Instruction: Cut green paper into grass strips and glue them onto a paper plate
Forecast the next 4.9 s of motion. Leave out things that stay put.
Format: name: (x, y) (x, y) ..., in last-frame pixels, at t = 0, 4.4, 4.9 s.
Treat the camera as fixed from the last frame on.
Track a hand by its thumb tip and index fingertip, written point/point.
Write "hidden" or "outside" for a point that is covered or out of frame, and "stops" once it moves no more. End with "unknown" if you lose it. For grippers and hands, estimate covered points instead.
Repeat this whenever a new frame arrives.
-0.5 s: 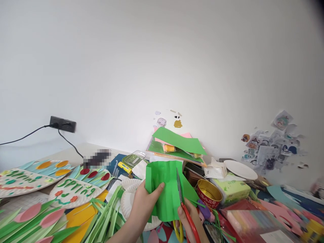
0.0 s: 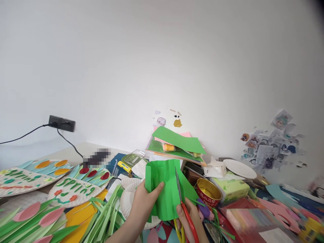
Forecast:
creased green paper sheet: (164, 188) (141, 168) (149, 170)
left hand: (163, 181)/(160, 179) (143, 163)/(137, 160) (151, 168)/(144, 164)

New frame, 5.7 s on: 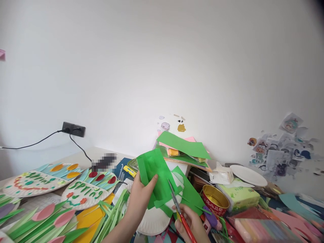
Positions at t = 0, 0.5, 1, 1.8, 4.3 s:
creased green paper sheet: (156, 176) (156, 176) (158, 179) (162, 184) (175, 199)
scissors with red and yellow handles: (179, 213) (179, 213) (179, 213) (180, 212) (188, 208)
left hand: (157, 171)/(152, 168) (157, 171)/(152, 168) (159, 175)/(155, 170) (164, 180)/(160, 174) (175, 201)/(173, 192)
right hand: (174, 221)/(171, 208) (172, 225)/(171, 211) (173, 222)/(172, 213) (174, 218)/(171, 209) (181, 205)/(185, 216)

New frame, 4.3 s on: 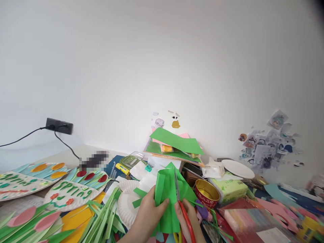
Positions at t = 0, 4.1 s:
creased green paper sheet: (168, 196) (160, 164)
left hand: (167, 198)/(166, 188) (167, 172)/(160, 167)

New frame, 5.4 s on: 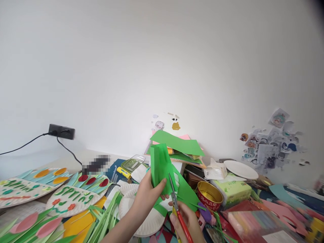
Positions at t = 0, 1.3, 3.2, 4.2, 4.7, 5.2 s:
creased green paper sheet: (163, 169) (168, 177) (176, 187) (179, 191) (181, 194) (162, 169)
scissors with red and yellow handles: (177, 211) (181, 209) (186, 204) (188, 201) hidden hidden
left hand: (168, 177)/(163, 173) (173, 186)/(170, 185) (183, 197)/(178, 196) (189, 201)/(182, 203) (190, 206)/(184, 208) (170, 178)/(164, 191)
right hand: (169, 216)/(167, 206) (173, 208)/(171, 208) (179, 201)/(176, 207) (184, 199)/(180, 198) unknown

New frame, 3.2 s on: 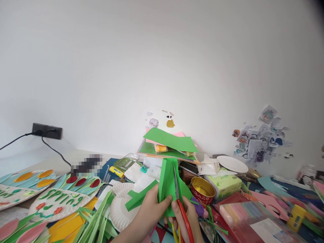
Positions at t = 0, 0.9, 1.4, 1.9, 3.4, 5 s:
creased green paper sheet: (169, 184) (172, 188) (174, 191) (154, 167) (147, 173) (167, 181)
left hand: (175, 194)/(170, 194) (181, 198)/(175, 200) (183, 203)/(177, 204) (163, 176)/(157, 189) (152, 180)/(147, 189) (175, 194)/(169, 200)
right hand: (171, 199)/(169, 205) (177, 195)/(173, 195) unknown

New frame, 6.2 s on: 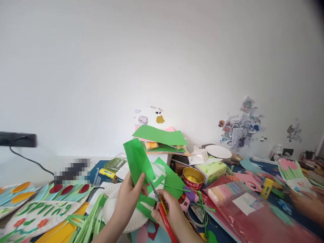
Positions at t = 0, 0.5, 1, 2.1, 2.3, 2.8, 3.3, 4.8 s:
creased green paper sheet: (138, 162) (143, 164) (142, 165) (142, 165) (142, 164) (142, 165) (145, 167) (147, 167)
left hand: (147, 172)/(144, 175) (150, 174)/(147, 178) (148, 173)/(146, 178) (149, 173)/(147, 178) (149, 173)/(146, 178) (145, 171)/(145, 178) (148, 173)/(147, 179) (150, 174)/(149, 182)

